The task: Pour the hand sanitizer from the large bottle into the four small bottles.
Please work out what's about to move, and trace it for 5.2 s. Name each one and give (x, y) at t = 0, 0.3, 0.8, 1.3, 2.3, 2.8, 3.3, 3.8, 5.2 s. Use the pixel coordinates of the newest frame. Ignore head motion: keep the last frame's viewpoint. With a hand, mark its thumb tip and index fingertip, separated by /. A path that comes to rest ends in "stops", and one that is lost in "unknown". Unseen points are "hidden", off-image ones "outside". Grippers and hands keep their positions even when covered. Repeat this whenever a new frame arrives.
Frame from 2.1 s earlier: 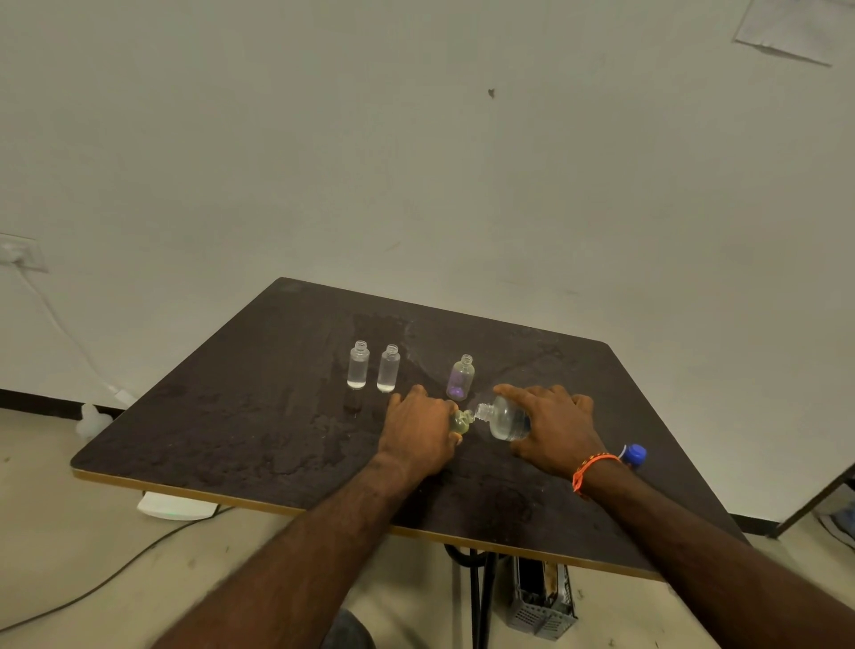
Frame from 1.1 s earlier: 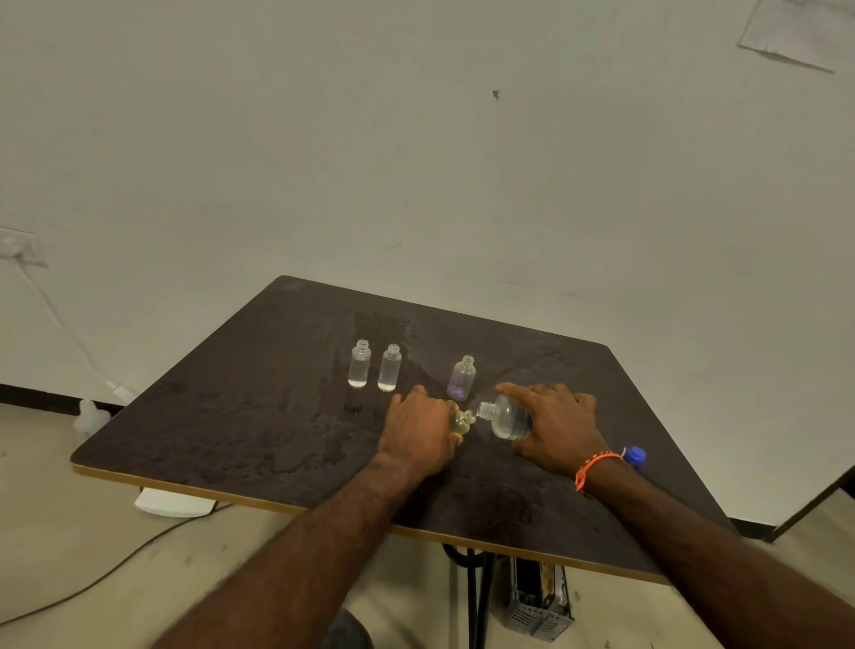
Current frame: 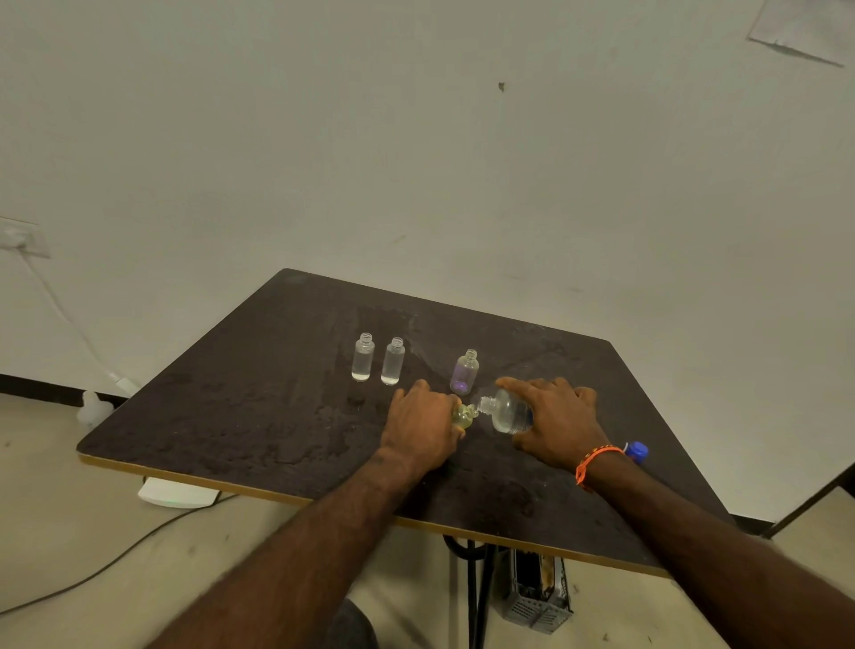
large clear sanitizer bottle: (514, 411) (514, 411) (515, 410) (510, 413) (508, 414) (517, 417) (531, 424) (534, 421) (522, 412)
small yellow bottle: (462, 416) (462, 417) (462, 416) (458, 413) (427, 370) stops
small purple bottle: (464, 373) (464, 373) (464, 373) (464, 373) (464, 373) (464, 373) (464, 373) (475, 373) (452, 417)
left hand: (463, 425)/(455, 406) (463, 424)/(455, 405) (462, 422)/(455, 405) (462, 420)/(454, 397) (437, 371)/(421, 370) (440, 371)/(418, 368) (491, 379)/(474, 359) (482, 376)/(472, 373) (455, 430)/(447, 420)
right hand: (508, 429)/(504, 370) (508, 428)/(504, 370) (509, 428)/(505, 370) (503, 433)/(503, 374) (489, 428)/(514, 375) (496, 433)/(524, 381) (508, 433)/(541, 389) (514, 430)/(546, 388) (507, 437)/(515, 376)

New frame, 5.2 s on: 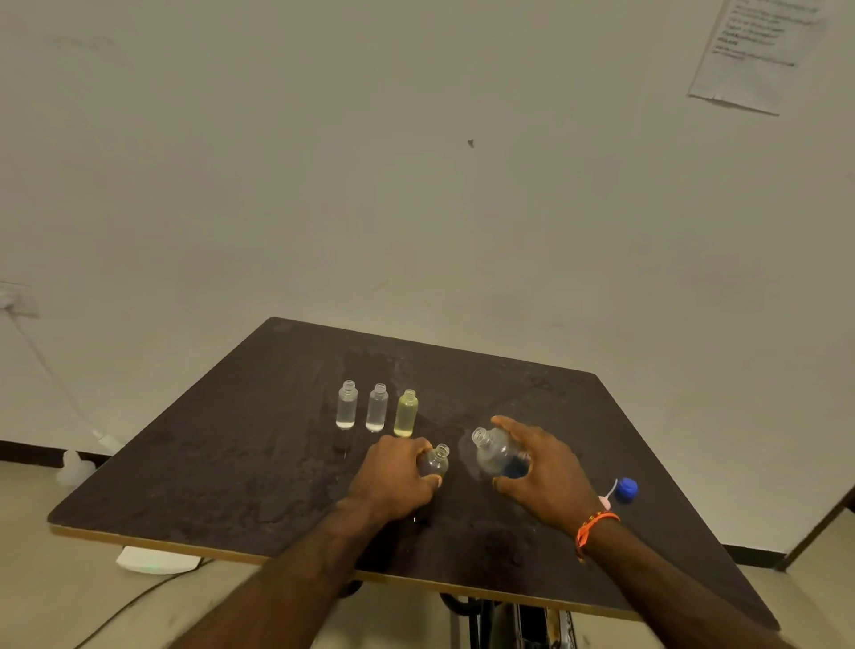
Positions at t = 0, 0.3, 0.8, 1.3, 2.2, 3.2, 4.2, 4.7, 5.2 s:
left hand: (438, 477)/(431, 466) (441, 477)/(437, 463) (444, 474)/(438, 455) stops

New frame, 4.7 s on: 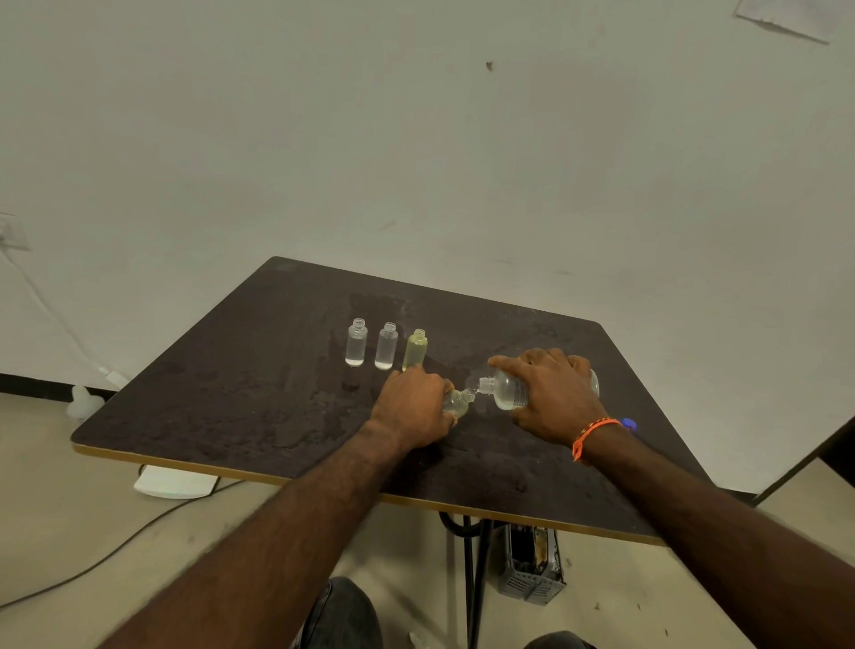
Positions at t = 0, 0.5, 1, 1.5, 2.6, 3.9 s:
large clear sanitizer bottle: (516, 389) (516, 390) (512, 389) (507, 393) (528, 406) (533, 403)
small purple bottle: (457, 401) (455, 402) (454, 402) (451, 402) (466, 357) (475, 357)
left hand: (455, 410)/(450, 387) (455, 409)/(448, 390) (453, 410)/(446, 391) (452, 411)/(444, 391) (466, 365)/(450, 364) (522, 421)/(518, 388)
right hand: (508, 407)/(495, 353) (507, 407)/(494, 352) (506, 408)/(491, 354) (498, 413)/(489, 356) (508, 412)/(537, 367) (518, 406)/(544, 358)

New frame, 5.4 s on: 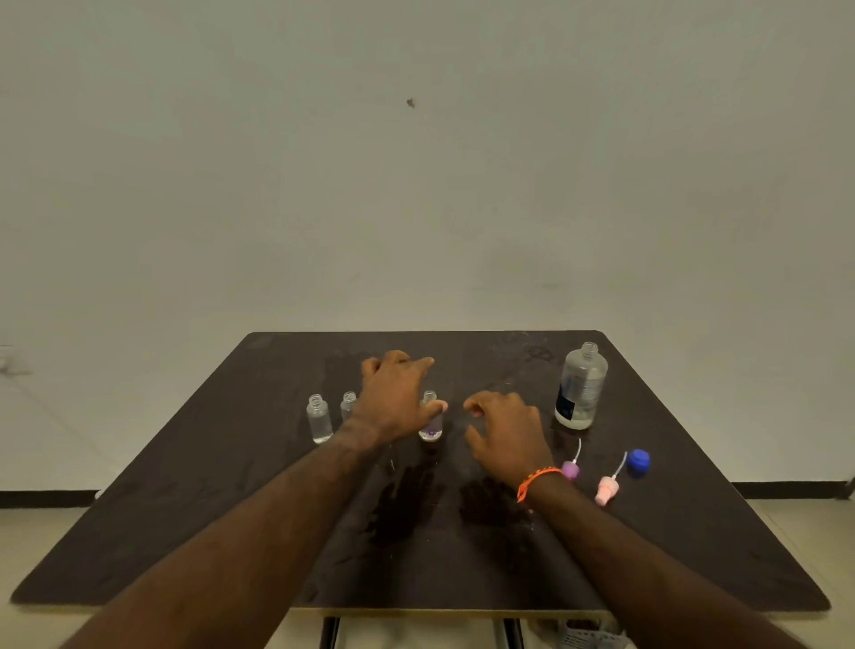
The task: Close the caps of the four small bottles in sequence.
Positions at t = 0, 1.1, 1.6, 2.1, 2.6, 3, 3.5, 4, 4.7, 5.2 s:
small purple bottle: (430, 418) (436, 471) stops
pink flip cap: hidden hidden (517, 445) (439, 439) (435, 439) (436, 444) (436, 444) (436, 438) (435, 445) (435, 444)
left hand: (444, 400)/(429, 359) (447, 473)/(436, 456) (443, 470)/(438, 439) (446, 471)/(439, 433) (444, 472)/(432, 450) (443, 472)/(437, 435) stops
right hand: (470, 427)/(465, 405) (480, 459)/(477, 436) (513, 439)/(517, 433) (438, 439)/(432, 421) (416, 443)/(444, 441) (447, 446)/(432, 414) (436, 449)/(434, 417) (427, 445)/(434, 423) (425, 455)/(439, 415) (437, 450)/(443, 438)

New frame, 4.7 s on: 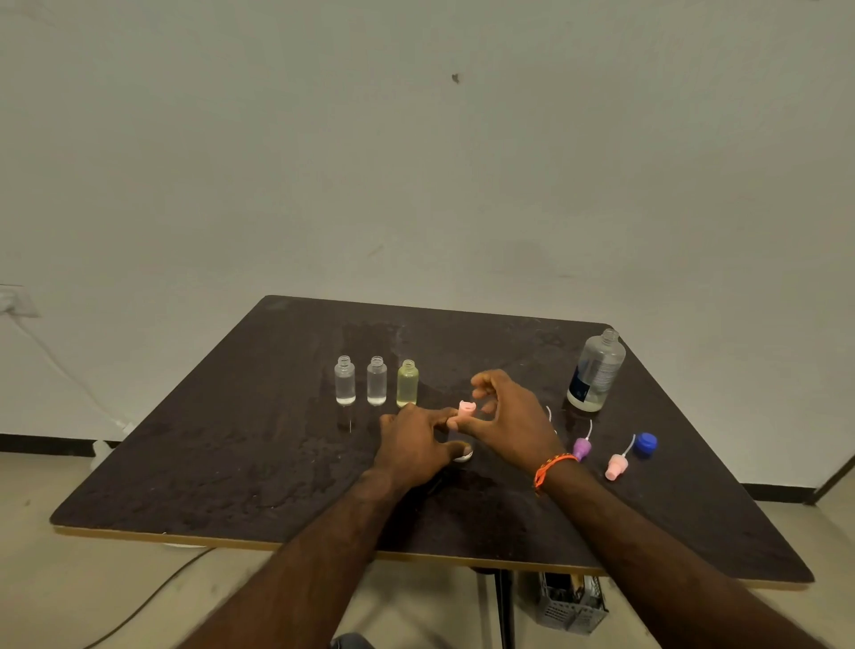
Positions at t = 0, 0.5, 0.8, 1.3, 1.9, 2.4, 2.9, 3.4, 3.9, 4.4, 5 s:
small yellow bottle: (406, 383) (406, 383) (406, 383) (406, 383) (406, 383) (409, 384) (442, 427) (458, 446) (457, 443) (457, 445) (459, 451)
small purple bottle: (461, 439) (461, 440) (460, 440) (450, 398) (444, 380) stops
pink flip cap: (466, 409) (466, 409) (465, 412) (456, 371) (447, 357) stops
white spray cap with tube: (552, 435) (552, 435) (552, 435) (552, 435) (552, 435) (552, 435) (552, 435) (547, 436) (518, 371) (483, 390) (461, 416)
left hand: (468, 438)/(463, 408) (467, 440)/(458, 407) (467, 441)/(457, 411) (450, 422)/(459, 395) (432, 400)/(437, 400) (424, 383)/(398, 374) (456, 425)/(437, 408) (471, 439)/(455, 431) (469, 441)/(453, 424) (469, 443)/(452, 426) (465, 446)/(448, 439)
right hand: (457, 418)/(470, 382) (466, 416)/(474, 404) (462, 425)/(473, 399) (455, 386)/(459, 371) (454, 382)/(469, 360) (461, 411)/(461, 394) (477, 430)/(476, 420) (539, 432)/(556, 426) (506, 375)/(505, 376) (476, 396)/(475, 394) (443, 428)/(467, 417)

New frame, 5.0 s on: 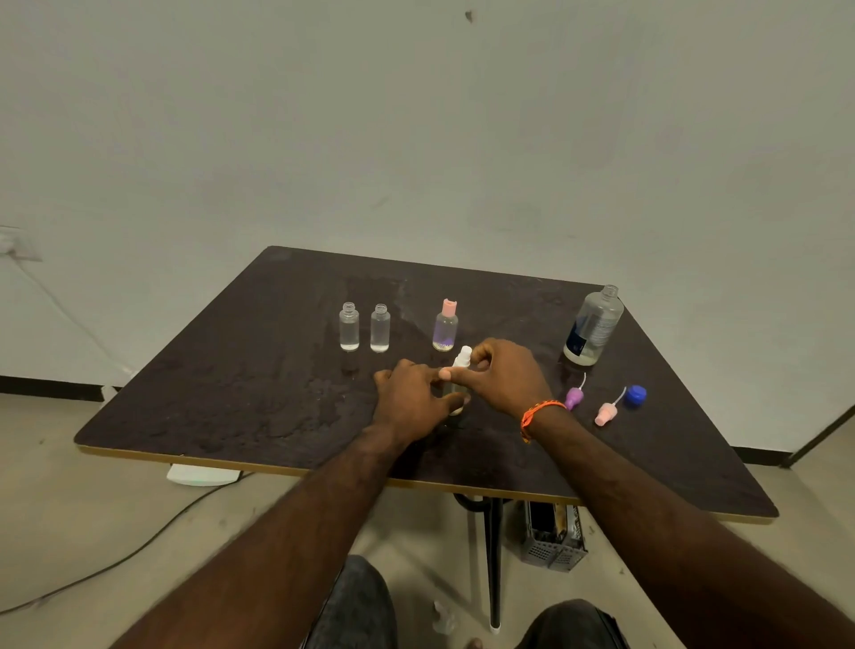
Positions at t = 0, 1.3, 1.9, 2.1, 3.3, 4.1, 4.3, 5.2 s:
small yellow bottle: (458, 393) (456, 392) (455, 391) (456, 391) (426, 346) (426, 328) stops
white spray cap with tube: (462, 357) (461, 356) (461, 356) (462, 359) (429, 317) (429, 303) stops
left hand: (464, 389)/(447, 382) (466, 391)/(448, 378) (465, 392)/(448, 378) (466, 394)/(448, 383) (424, 370)/(430, 354) (416, 369)/(433, 347) (418, 363)/(435, 340) (408, 338)/(388, 325)
right hand: (444, 370)/(467, 361) (451, 367)/(473, 338) (449, 369)/(469, 339) (457, 367)/(464, 339) (430, 347)/(429, 338) (428, 349)/(417, 344) (428, 353)/(418, 347) (448, 369)/(444, 362)

